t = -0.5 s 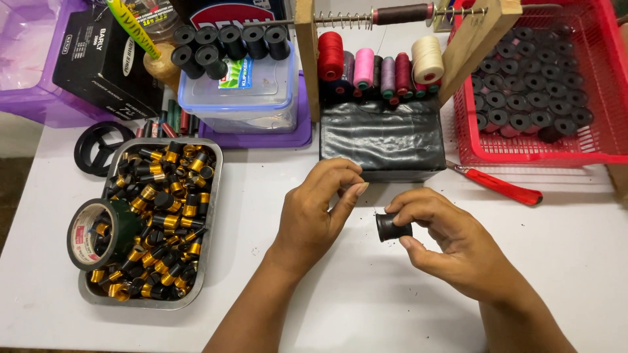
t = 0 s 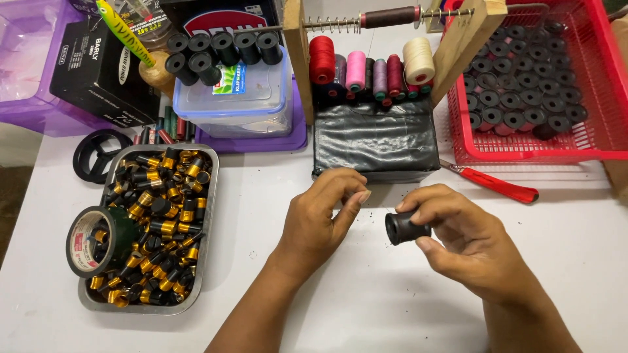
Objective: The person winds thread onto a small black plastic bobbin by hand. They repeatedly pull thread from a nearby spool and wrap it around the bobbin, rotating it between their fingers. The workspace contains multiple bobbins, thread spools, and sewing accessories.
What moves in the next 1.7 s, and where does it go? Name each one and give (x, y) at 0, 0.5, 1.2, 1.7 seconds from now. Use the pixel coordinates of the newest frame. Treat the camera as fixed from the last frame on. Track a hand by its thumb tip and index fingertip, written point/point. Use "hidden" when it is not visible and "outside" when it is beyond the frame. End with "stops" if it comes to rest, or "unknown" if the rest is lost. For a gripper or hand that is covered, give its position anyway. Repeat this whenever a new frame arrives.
small black plastic bobbin: (406, 227) (460, 198) (426, 180) (393, 204)
left hand: (364, 194)/(361, 195) (386, 228)/(389, 192) (391, 237)/(386, 243) (362, 202)/(360, 205)
right hand: (420, 240)/(418, 223) (483, 212)/(480, 187) (438, 181)/(435, 168) (402, 208)/(398, 195)

